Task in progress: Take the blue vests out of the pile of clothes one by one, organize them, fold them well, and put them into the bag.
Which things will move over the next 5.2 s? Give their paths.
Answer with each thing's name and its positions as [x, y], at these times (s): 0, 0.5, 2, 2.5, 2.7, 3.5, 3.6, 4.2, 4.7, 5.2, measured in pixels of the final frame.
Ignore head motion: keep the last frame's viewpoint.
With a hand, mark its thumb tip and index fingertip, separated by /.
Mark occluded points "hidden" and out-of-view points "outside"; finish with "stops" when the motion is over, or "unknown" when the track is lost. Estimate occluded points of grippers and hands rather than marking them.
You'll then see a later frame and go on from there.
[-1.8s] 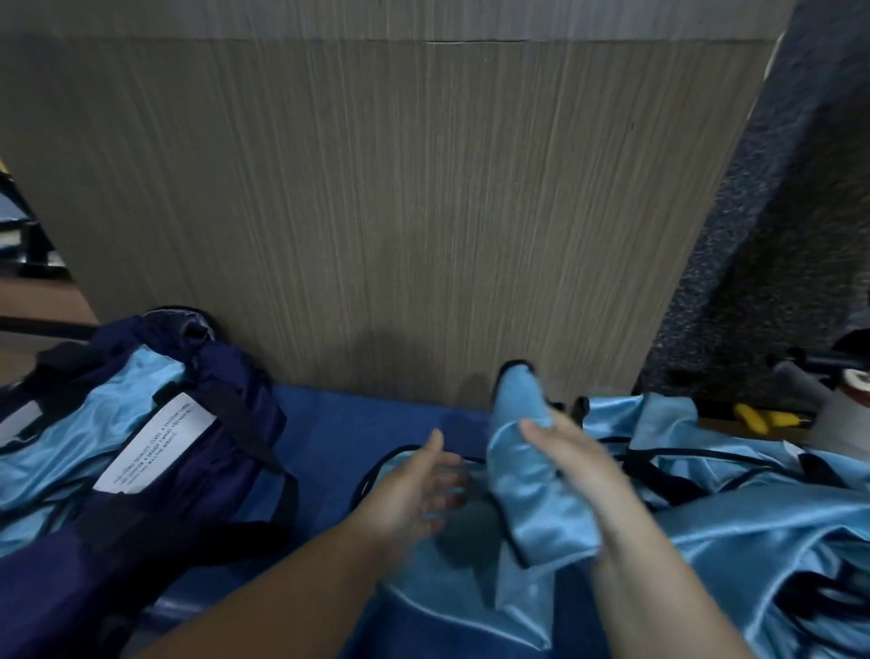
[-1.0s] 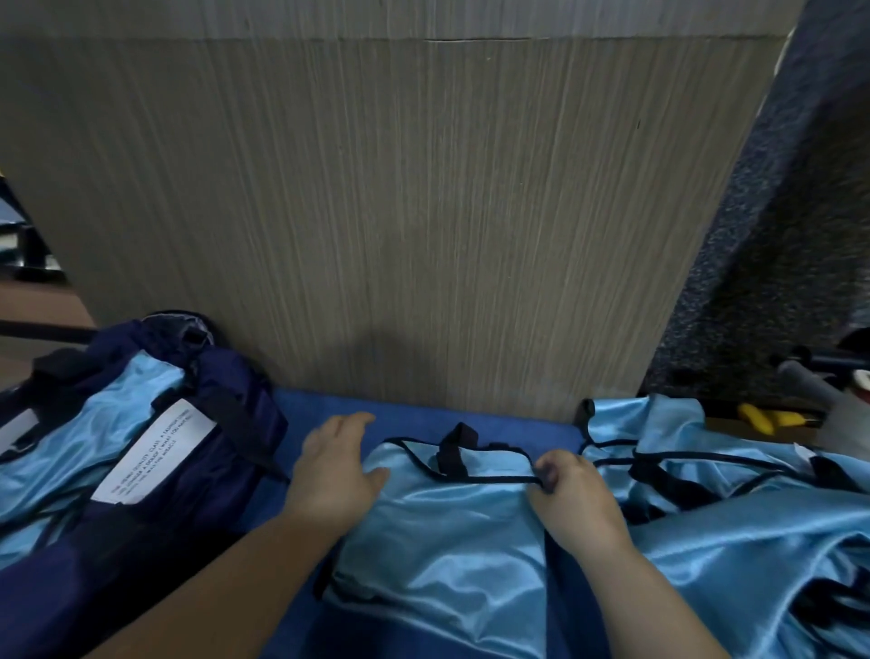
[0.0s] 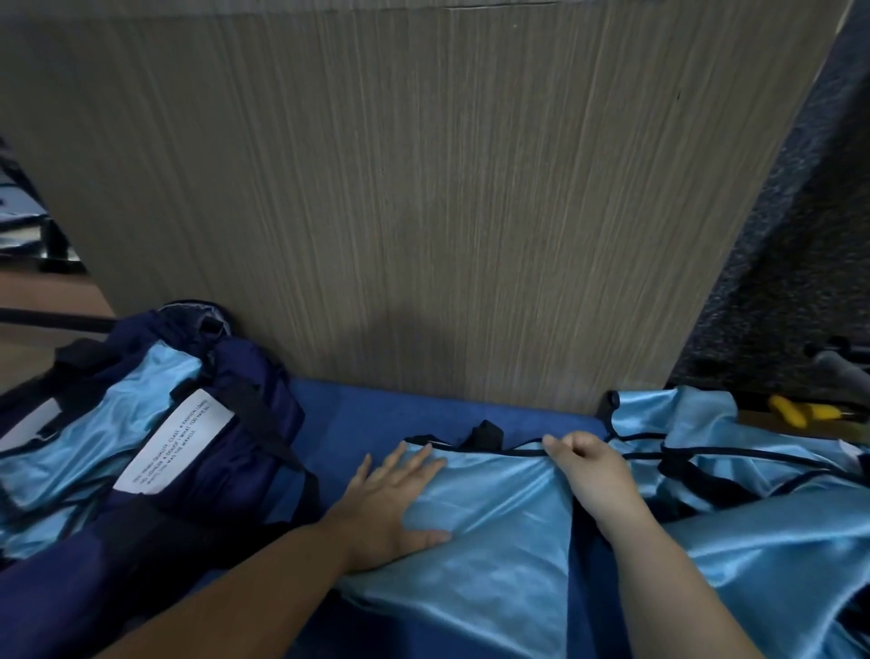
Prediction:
light blue vest with black trim: [478, 537] [462, 537] [445, 488] [459, 492] [460, 501] [458, 498] [458, 490] [452, 516] [458, 500] [451, 520]
left hand: [451, 538]/[445, 453] [376, 494]/[375, 470] [361, 592]/[382, 497] [381, 498]/[380, 487] [381, 493]/[376, 469] [377, 554]/[400, 502] [380, 525]/[392, 498] [369, 481]/[368, 469] [400, 533]/[399, 477] [381, 472]/[369, 461]
right hand: [542, 440]/[561, 463] [551, 544]/[535, 533] [545, 496]/[542, 515] [546, 485]/[559, 526] [547, 500]/[562, 526] [553, 543]/[533, 490] [547, 522]/[537, 497] [532, 481]/[557, 481] [504, 540]/[521, 477] [522, 490]/[543, 496]

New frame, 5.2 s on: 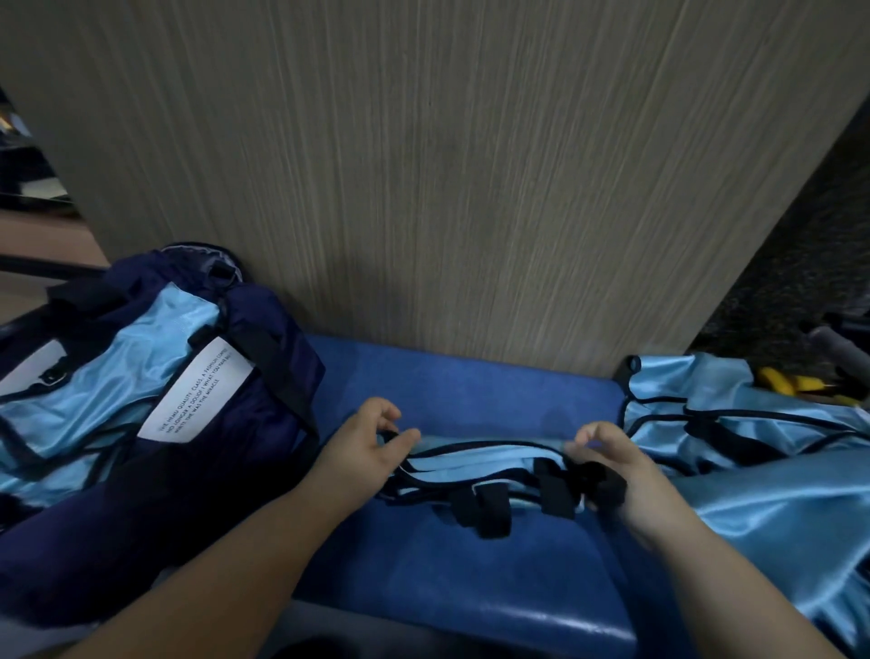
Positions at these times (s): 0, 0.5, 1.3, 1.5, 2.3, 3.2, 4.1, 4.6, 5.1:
light blue vest with black trim: [487, 474] [494, 481] [491, 483] [491, 482] [488, 495] [447, 445] [134, 323] stops
left hand: [415, 426]/[401, 416] [451, 464]/[462, 432] [446, 473]/[458, 432] [445, 470]/[455, 434] [429, 452]/[418, 481] [376, 413]/[359, 400] [95, 378]/[142, 325] [135, 367]/[145, 320] [136, 364]/[142, 318]
right hand: [558, 446]/[578, 452] [574, 442]/[551, 460] [567, 513]/[565, 500] [569, 498]/[568, 487] [562, 493]/[567, 519] [513, 459]/[508, 447] [168, 302]/[183, 284] [230, 350]/[230, 356] [193, 382]/[212, 391]

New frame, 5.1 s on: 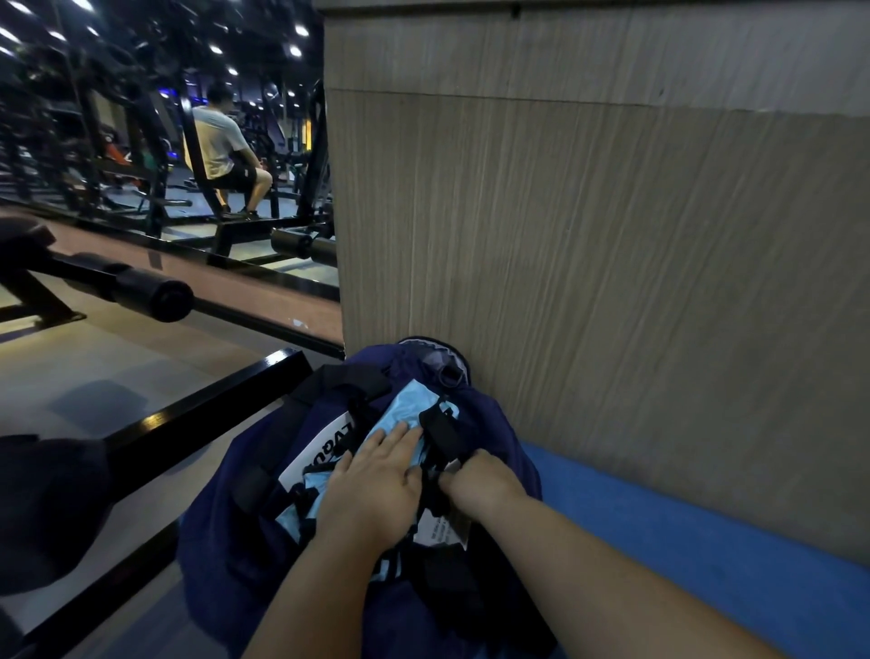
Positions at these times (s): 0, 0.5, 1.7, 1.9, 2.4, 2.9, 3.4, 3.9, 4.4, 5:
light blue vest with black trim: [405, 413] [410, 414] [488, 489] stops
left hand: [412, 455]/[415, 410] [418, 461]/[424, 413] [728, 609]/[642, 502] outside outside outside [796, 539]/[810, 551] outside [795, 516]/[808, 539] outside
right hand: [435, 475]/[449, 488] [448, 475]/[468, 494] [802, 648]/[805, 645] outside outside outside outside outside outside outside

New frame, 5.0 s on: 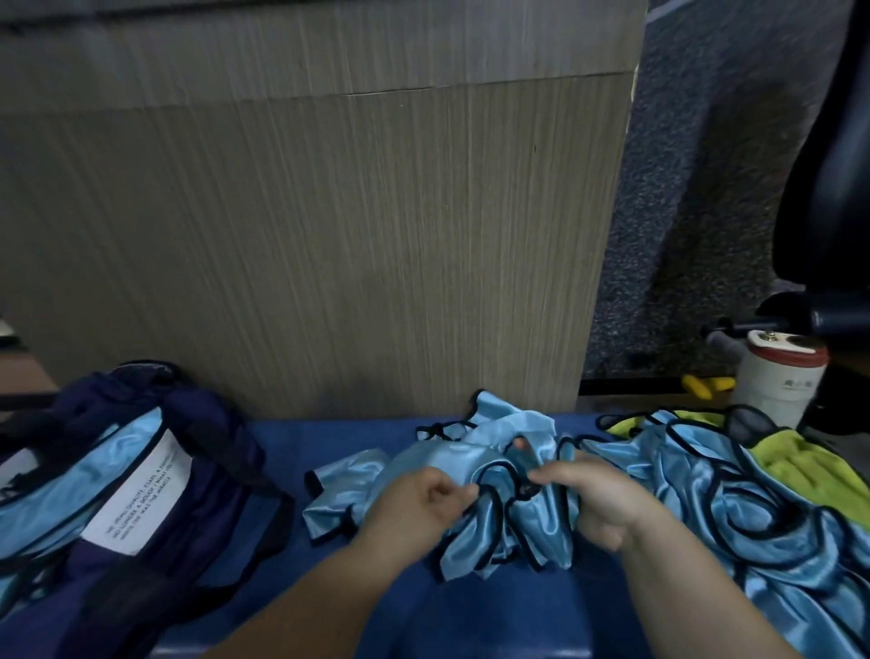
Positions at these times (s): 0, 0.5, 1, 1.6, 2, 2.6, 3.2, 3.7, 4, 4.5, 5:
light blue vest with black trim: [469, 476] [455, 469] [461, 476] [485, 478] [489, 477] [475, 483] [433, 469] [399, 422] [374, 408] [361, 364] [326, 255]
left hand: [477, 484]/[463, 500] [510, 476]/[497, 490] [481, 440]/[527, 474] [456, 415]/[477, 426] [493, 471]/[493, 456] [447, 428]/[433, 400] [320, 310]/[327, 327] [183, 232]/[211, 227] [82, 115]/[86, 110] [3, 142]/outside outside
right hand: [524, 480]/[510, 463] [510, 511]/[489, 490] [506, 444]/[520, 494] [529, 433]/[510, 436] [533, 440]/[519, 422] [535, 564]/[523, 521] [481, 366]/[479, 353] [466, 227]/[463, 173] [486, 153]/[476, 140] outside outside

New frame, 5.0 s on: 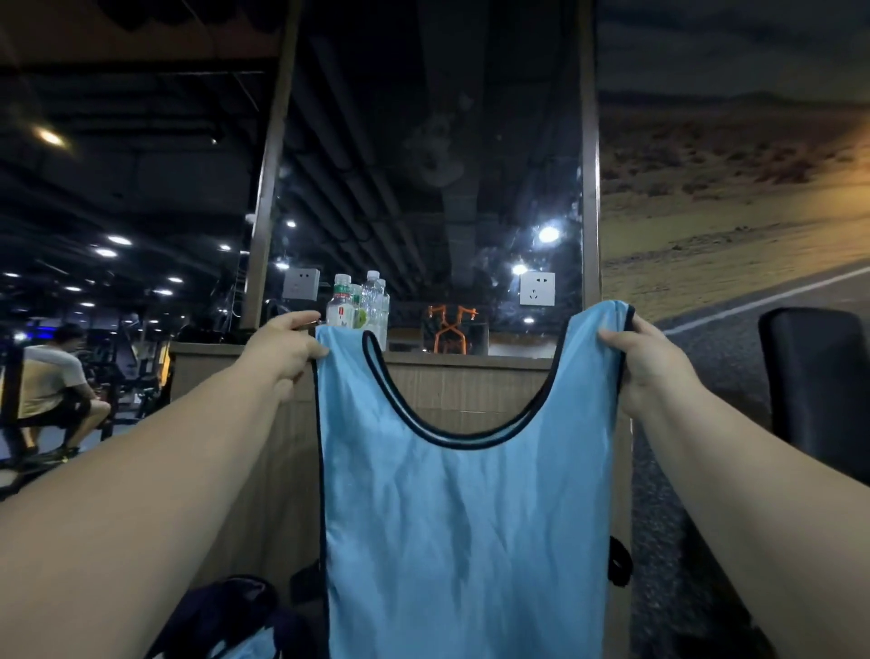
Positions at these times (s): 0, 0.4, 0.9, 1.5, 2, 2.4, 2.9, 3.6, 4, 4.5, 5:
light blue vest with black trim: [465, 523] [485, 488] [473, 513] [490, 522] [465, 515] [474, 520] [465, 523] [488, 533] [504, 545] [465, 578] [499, 600]
left hand: [326, 353]/[324, 316] [308, 292]/[309, 268] [338, 324]/[321, 298] [407, 335]/[389, 336] [459, 356]/[453, 357] [469, 351]/[480, 354] [484, 370]/[489, 368] [462, 427]/[479, 416] [466, 436]/[474, 434] [477, 449]/[481, 445] [469, 494]/[468, 459]
right hand: [596, 332]/[605, 308] [633, 283]/[637, 266] [603, 328]/[620, 317] [568, 313]/[577, 337] [488, 341]/[496, 349] [475, 366]/[460, 321] [476, 365]/[472, 366] [467, 349]/[490, 352] [507, 361]/[502, 351] [432, 436]/[446, 413] [477, 488]/[475, 459]

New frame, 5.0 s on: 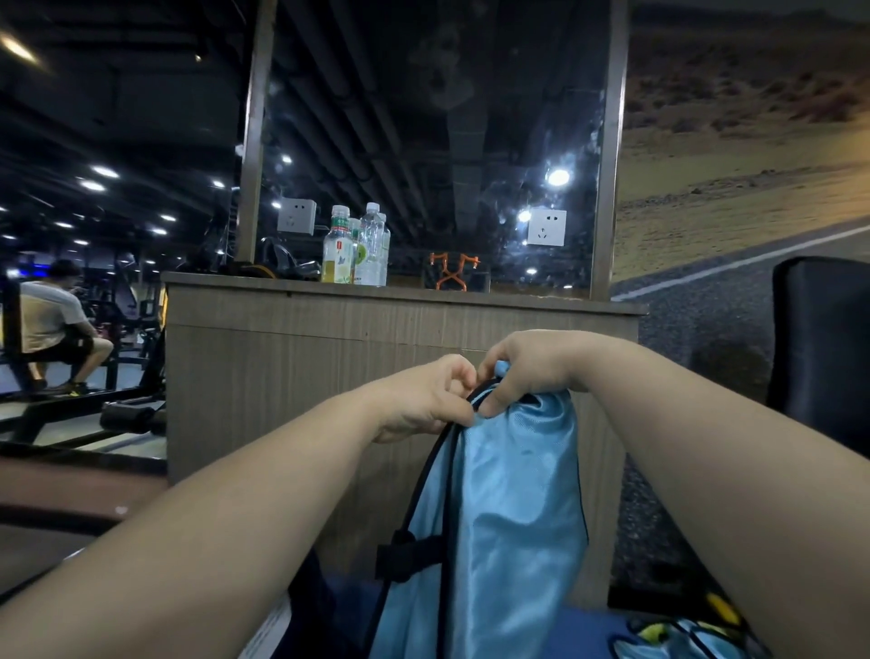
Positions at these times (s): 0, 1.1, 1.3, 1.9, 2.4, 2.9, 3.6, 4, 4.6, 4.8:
light blue vest with black trim: [496, 523] [465, 530] [473, 532] [476, 541] [472, 544] [470, 541] [487, 578] [487, 582] [485, 572] [490, 571]
left hand: [471, 424]/[470, 391] [471, 439]/[479, 433] [460, 453]/[462, 428] [466, 441]/[467, 401] [474, 433]/[445, 403] [428, 490]/[448, 485] [464, 472]/[470, 470] [456, 499]/[464, 478] [465, 493]/[473, 457] [459, 511]/[477, 517]
right hand: [479, 418]/[477, 391] [469, 441]/[447, 406] [477, 429]/[469, 431] [451, 423]/[470, 416] [450, 399]/[491, 404] [476, 387]/[523, 391] [484, 475]/[448, 454] [454, 476]/[478, 482] [469, 464]/[473, 451] [475, 454]/[482, 446]

